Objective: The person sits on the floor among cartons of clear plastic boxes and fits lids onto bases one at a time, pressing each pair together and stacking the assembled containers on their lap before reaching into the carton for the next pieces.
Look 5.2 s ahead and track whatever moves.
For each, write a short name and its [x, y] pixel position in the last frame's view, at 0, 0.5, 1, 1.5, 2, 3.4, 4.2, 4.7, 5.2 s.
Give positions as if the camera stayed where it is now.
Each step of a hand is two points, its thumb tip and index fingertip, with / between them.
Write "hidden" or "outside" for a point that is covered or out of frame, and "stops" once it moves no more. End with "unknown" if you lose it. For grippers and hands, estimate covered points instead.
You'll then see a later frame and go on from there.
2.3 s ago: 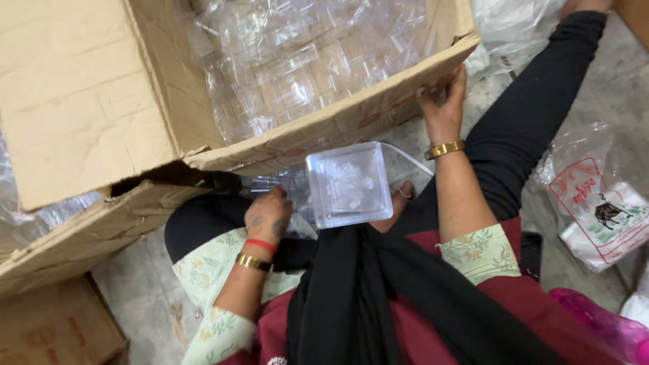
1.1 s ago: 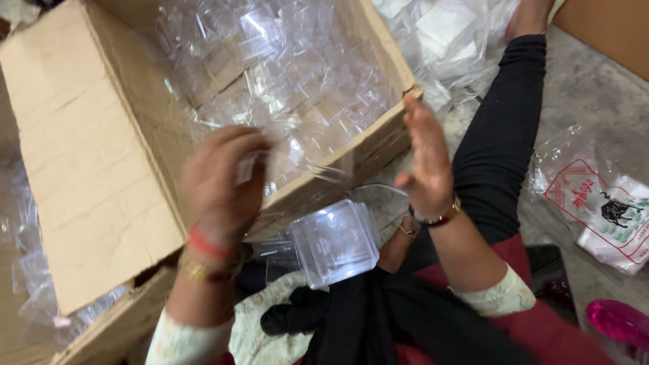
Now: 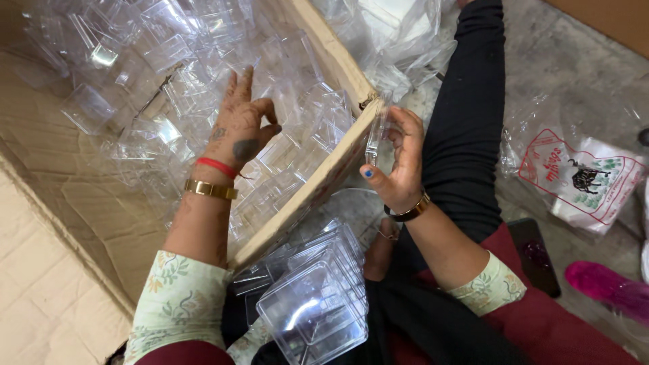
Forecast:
clear plastic lid: [378, 137] [372, 130] [371, 126] [412, 143] [371, 159] [411, 128] [402, 179] [404, 150] [404, 155]
clear plastic box base: hidden hidden [268, 101] [295, 102] [353, 163] [397, 119] [386, 166] [386, 144] [383, 151]
left hand: [280, 134]/[275, 116] [294, 138]/[283, 105] [290, 131]/[274, 99] [279, 134]/[253, 79] [350, 203]/[348, 132] unknown
right hand: [366, 170]/[397, 108] [360, 167]/[393, 106] [358, 166]/[391, 108] [399, 199]/[423, 125] [376, 213]/[377, 142] [377, 155]/[414, 120] [379, 190]/[416, 155] [380, 176]/[413, 144] [384, 176]/[418, 145]

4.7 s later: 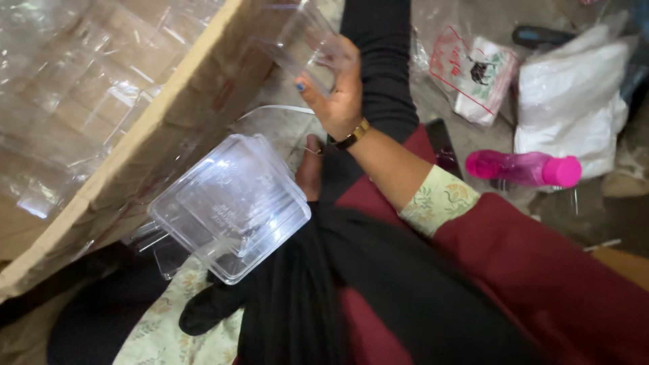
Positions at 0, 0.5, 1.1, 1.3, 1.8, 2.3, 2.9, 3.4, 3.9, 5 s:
stack of clear plastic boxes: [233, 206] [233, 206] [233, 206] [233, 206] [233, 206] [253, 200] [257, 192] [256, 190] [270, 159] [284, 132]
clear plastic lid: [319, 49] [320, 54] [363, 77] [371, 172] [256, 177] [252, 208] [244, 199] [244, 200] [270, 153] [288, 119]
clear plastic box base: [299, 43] [296, 50] [351, 74] [352, 155] [255, 183] [247, 213] [244, 205] [244, 206] [269, 159] [286, 125]
right hand: [298, 84]/[329, 40] [302, 83]/[334, 40] [329, 106]/[387, 58] [325, 177]/[370, 168] [309, 238]/[280, 231] [368, 211]/[284, 114] [348, 195]/[277, 114] [343, 195]/[272, 115] [336, 104]/[263, 105] [311, 118]/[288, 117]

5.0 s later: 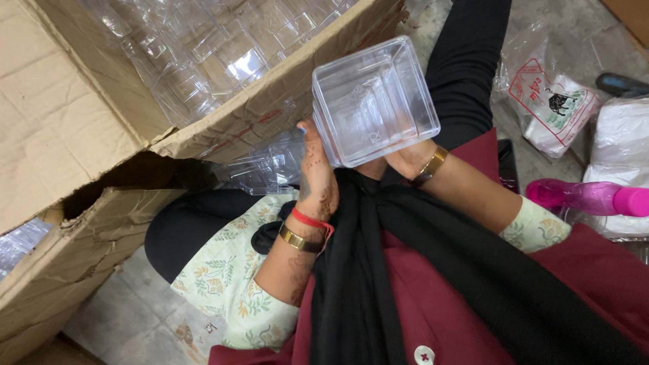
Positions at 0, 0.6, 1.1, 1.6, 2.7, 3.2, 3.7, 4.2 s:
stack of clear plastic boxes: [365, 117] [364, 120] [363, 121] [361, 115] [363, 125] [391, 132] [420, 142] [421, 149]
clear plastic lid: [375, 101] [373, 108] [374, 107] [373, 97] [381, 110] [431, 120] [488, 125] [502, 144]
clear plastic box base: [372, 106] [371, 112] [371, 111] [370, 102] [376, 115] [422, 124] [476, 129] [487, 146]
left hand: [299, 125]/[324, 111] [303, 127]/[329, 112] [291, 129]/[303, 127] [304, 133]/[318, 129] [319, 166]/[337, 163] [329, 158]/[337, 153] [337, 160]/[343, 155] [339, 159]/[349, 158]
right hand: [393, 108]/[372, 104] [391, 117]/[374, 115] [386, 117]/[367, 111] [368, 101]/[345, 97] [369, 90]/[350, 82] unknown

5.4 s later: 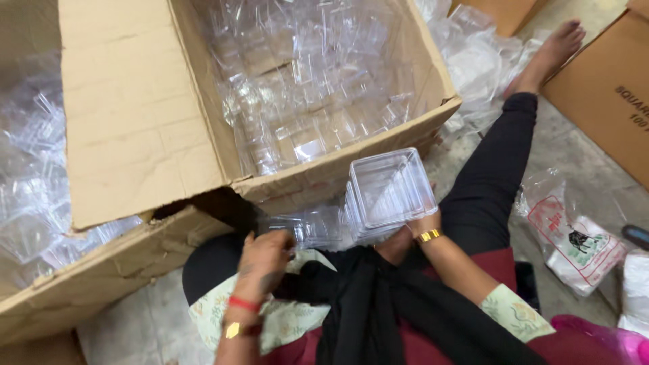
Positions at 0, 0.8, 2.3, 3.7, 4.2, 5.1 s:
clear plastic lid: [279, 231] [464, 83] [424, 129] [417, 117] [403, 119] [389, 112]
clear plastic box base: hidden hidden [408, 127] [399, 119] [381, 113] [401, 119]
left hand: [288, 253]/[288, 245] [455, 116]/[450, 109] [390, 137]/[403, 79] [391, 170]/[407, 111] [380, 119]/[378, 84] [379, 143]/[370, 132]
right hand: [437, 179]/[420, 170] [412, 133]/[513, 62] [427, 154]/[435, 107] [421, 149]/[416, 107] [383, 157]/[424, 103] [382, 151]/[419, 98]

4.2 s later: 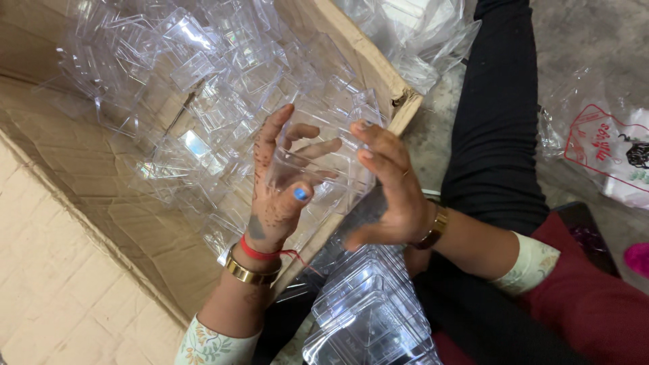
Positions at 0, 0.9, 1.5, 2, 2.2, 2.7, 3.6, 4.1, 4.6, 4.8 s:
clear plastic lid: [350, 167] [327, 154] [330, 162] [332, 161] [327, 161] [310, 146] [249, 143] outside outside outside
clear plastic box base: [316, 174] [347, 156] [354, 159] [354, 159] [350, 157] [339, 172] [251, 154] outside outside outside
left hand: [317, 195]/[296, 111] [336, 201]/[318, 185] [335, 207]/[300, 135] [341, 208]/[302, 133] [337, 213]/[301, 130] [304, 178]/[292, 124] [195, 126]/[222, 111] outside outside/[287, 265] outside/[268, 259]
right hand: [348, 236]/[366, 143] [345, 211]/[356, 130] [353, 218]/[362, 130] [352, 219]/[358, 130] [349, 215]/[360, 123] [334, 204]/[347, 131] [348, 189]/[341, 143] [465, 272]/[436, 168] [429, 356]/[421, 226] [424, 351]/[414, 232]

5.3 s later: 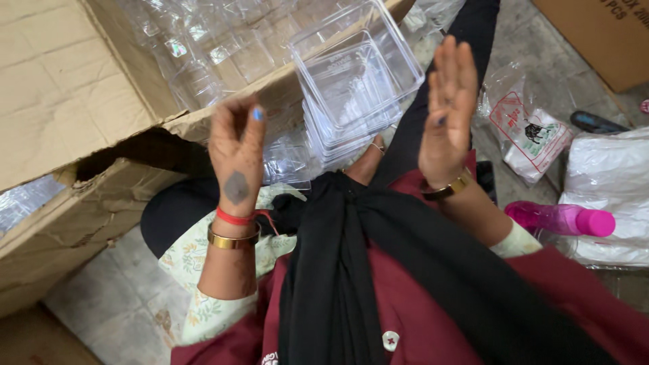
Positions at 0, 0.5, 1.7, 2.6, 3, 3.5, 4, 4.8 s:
clear plastic lid: hidden [274, 153] [328, 222] [330, 216] [334, 222] [375, 206] [339, 226] [344, 232]
clear plastic box base: hidden hidden hidden [200, 38] [180, 5] [235, 184] [320, 233] [326, 240]
left hand: [260, 118]/[256, 109] [294, 170]/[296, 146] [246, 118]/[228, 80] [230, 66]/[203, 40] [223, 37]/[195, 13] [267, 220]/[213, 193] [343, 289]/[282, 205] [343, 272]/[309, 195]
right hand: [437, 114]/[461, 57] [414, 133]/[430, 85] [340, 239]/[305, 213] [342, 220]/[309, 208] [342, 232]/[309, 218] [387, 246]/[354, 175] [355, 274]/[333, 191] [357, 277]/[326, 197]

